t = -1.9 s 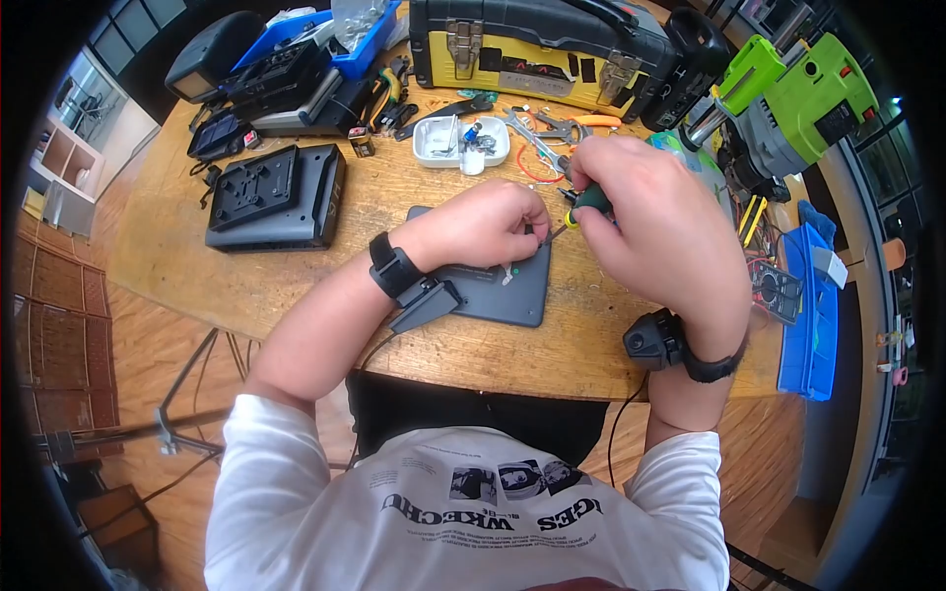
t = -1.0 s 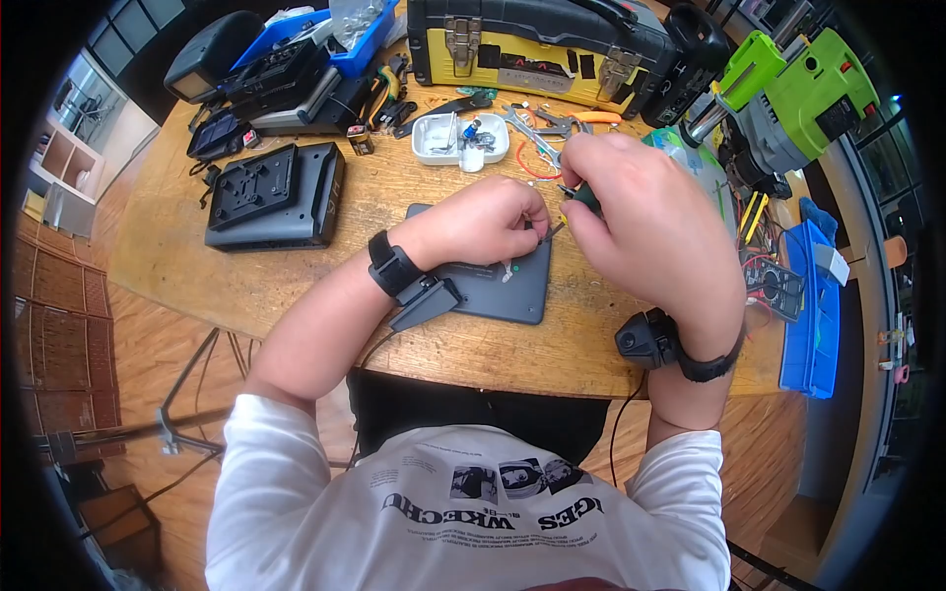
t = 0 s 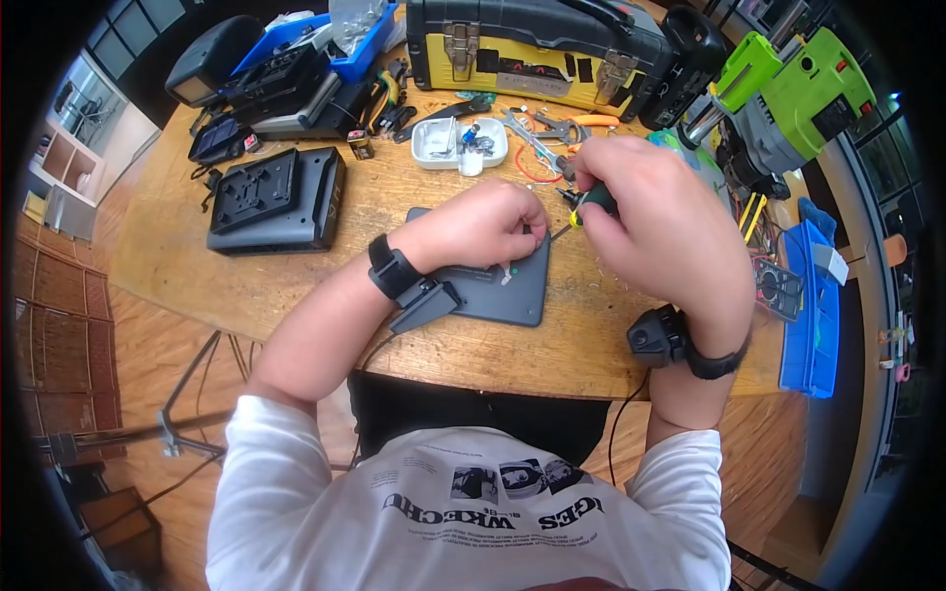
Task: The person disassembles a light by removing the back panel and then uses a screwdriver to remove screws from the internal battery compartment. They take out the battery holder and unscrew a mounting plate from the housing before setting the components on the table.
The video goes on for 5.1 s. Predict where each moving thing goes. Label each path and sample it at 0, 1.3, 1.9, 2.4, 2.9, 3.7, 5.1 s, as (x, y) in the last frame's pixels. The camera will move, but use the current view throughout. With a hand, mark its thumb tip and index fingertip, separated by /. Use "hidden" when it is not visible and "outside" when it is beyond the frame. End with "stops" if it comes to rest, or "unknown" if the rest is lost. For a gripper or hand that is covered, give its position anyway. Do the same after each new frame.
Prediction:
green and yellow screwdriver: (588, 205) (591, 207) (597, 209) (637, 215) (668, 225) (699, 220) hidden
left hand: (530, 243)/(538, 236) (540, 241)/(541, 234) (539, 243)/(543, 234) (537, 257)/(529, 252) (544, 258)/(534, 252) (448, 136)/(433, 145) (450, 326)/(497, 230)
right hand: (598, 199)/(601, 186) (604, 204)/(608, 186) (612, 204)/(615, 186) (650, 215)/(653, 200) (677, 217)/(688, 198) (711, 219)/(718, 205) (696, 228)/(705, 205)

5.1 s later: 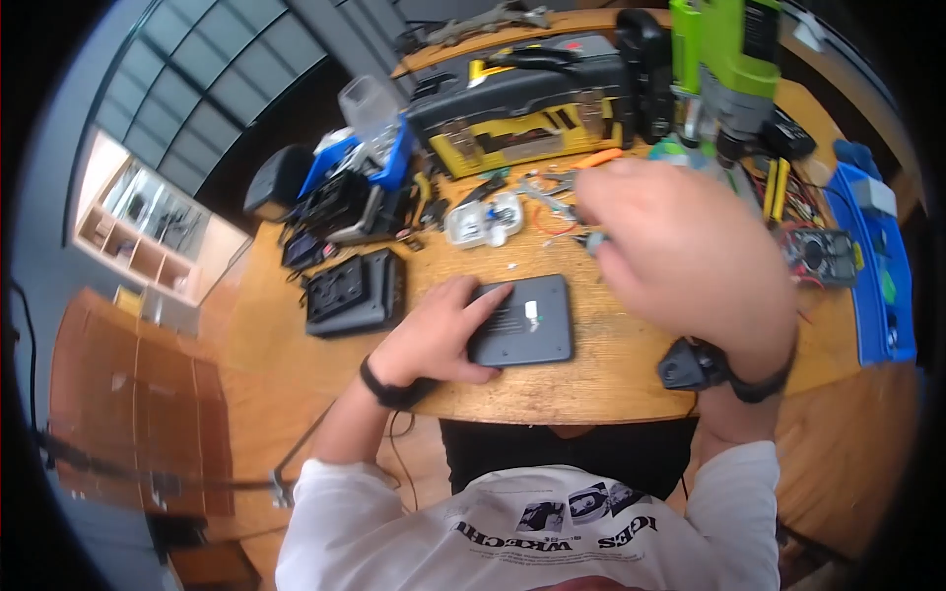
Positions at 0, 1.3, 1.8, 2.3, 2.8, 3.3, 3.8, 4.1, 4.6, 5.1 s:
green and yellow screwdriver: hidden (673, 100) (583, 193) (717, 262) (837, 278) (842, 279) (774, 234) (627, 244) (606, 252) (602, 254)
flat dark gray light panel with label: (519, 321) (578, 291) (536, 253) (641, 310) (804, 198) (797, 195) (788, 199) stops
left hand: (489, 371)/(508, 286) (537, 345)/(561, 251) (510, 322)/(491, 220) (524, 366)/(532, 263) (532, 332)/(531, 294) (530, 336)/(519, 324) (532, 333)/(518, 327) (532, 330)/(518, 324) (537, 326)/(530, 321) (393, 297)/(376, 239)
right hand: (619, 235)/(618, 211) (661, 117)/(648, 94) (537, 203)/(570, 174) (662, 271)/(674, 244) (842, 193)/(846, 206) (831, 218)/(833, 226) (751, 223)/(766, 221) (623, 189)/(615, 204) (614, 205)/(615, 226) (606, 213)/(606, 224)

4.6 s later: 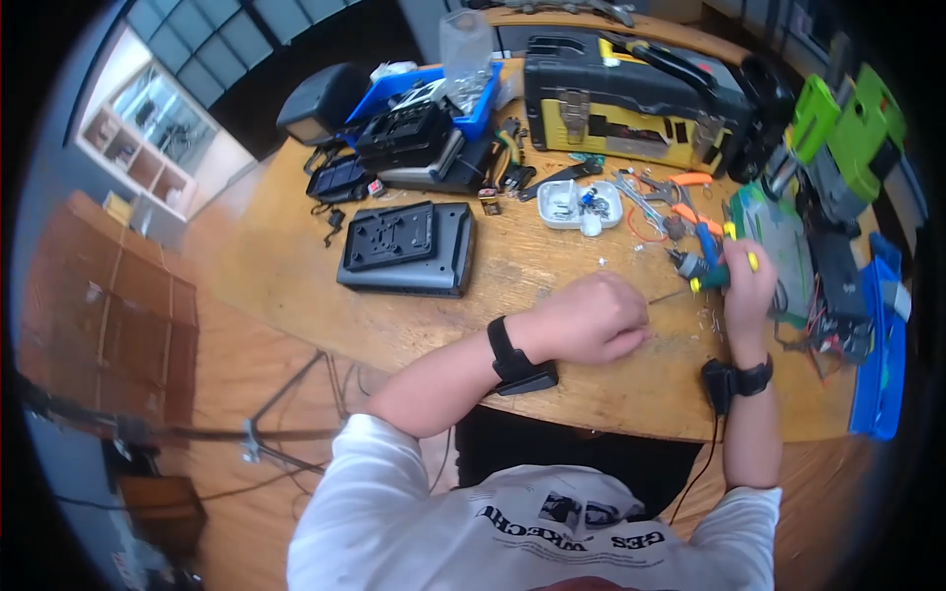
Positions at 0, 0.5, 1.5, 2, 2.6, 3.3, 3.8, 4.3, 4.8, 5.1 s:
green and yellow screwdriver: (709, 279) (711, 282) (722, 266) (708, 269) (705, 270) (713, 260) (722, 246) (701, 253) (686, 253) (681, 248)
black battery mounting plate: (390, 236) (390, 236) (579, 279) (594, 295) (579, 291) (541, 280) (606, 293) (599, 272) (586, 265) (585, 259)
left hand: (639, 336)/(631, 329) (484, 266)/(480, 194) (605, 201)/(647, 232) (605, 245)/(612, 232) (604, 235)/(629, 246) (578, 222)/(638, 244) (610, 244)/(626, 232) (597, 230)/(607, 216) (586, 223)/(588, 204) (583, 223)/(580, 196)
right hand: (731, 240)/(723, 258) (727, 246)/(719, 255) (758, 228)/(740, 250) (749, 233)/(728, 250) (752, 237)/(722, 251) (760, 232)/(730, 248) (758, 236)/(745, 242) (728, 247)/(723, 245) (712, 254)/(709, 246) (706, 259)/(705, 245)

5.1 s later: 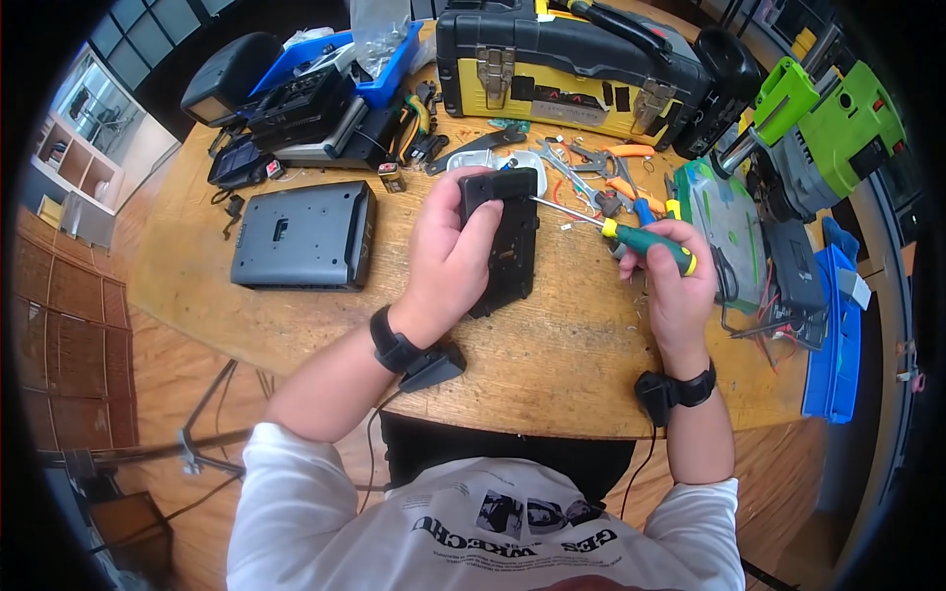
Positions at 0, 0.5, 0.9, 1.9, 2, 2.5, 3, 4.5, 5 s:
black battery mounting plate: (503, 241) (513, 241) (546, 251) (534, 252) (533, 254) (518, 256) (504, 260) stops
left hand: (495, 204)/(493, 170) (491, 201)/(521, 165) (542, 237)/(530, 168) (512, 210)/(513, 202) (513, 210)/(514, 204) (513, 212)/(518, 208) (506, 210)/(531, 203) (509, 209)/(528, 208) (512, 210)/(527, 211)
right hand: (649, 246)/(649, 228) (667, 230)/(656, 223) (671, 224)/(657, 219) (674, 232)/(659, 223) (675, 232)/(659, 222) (672, 235)/(657, 224) (664, 236)/(655, 223) (652, 239)/(646, 236) (649, 241)/(645, 237)

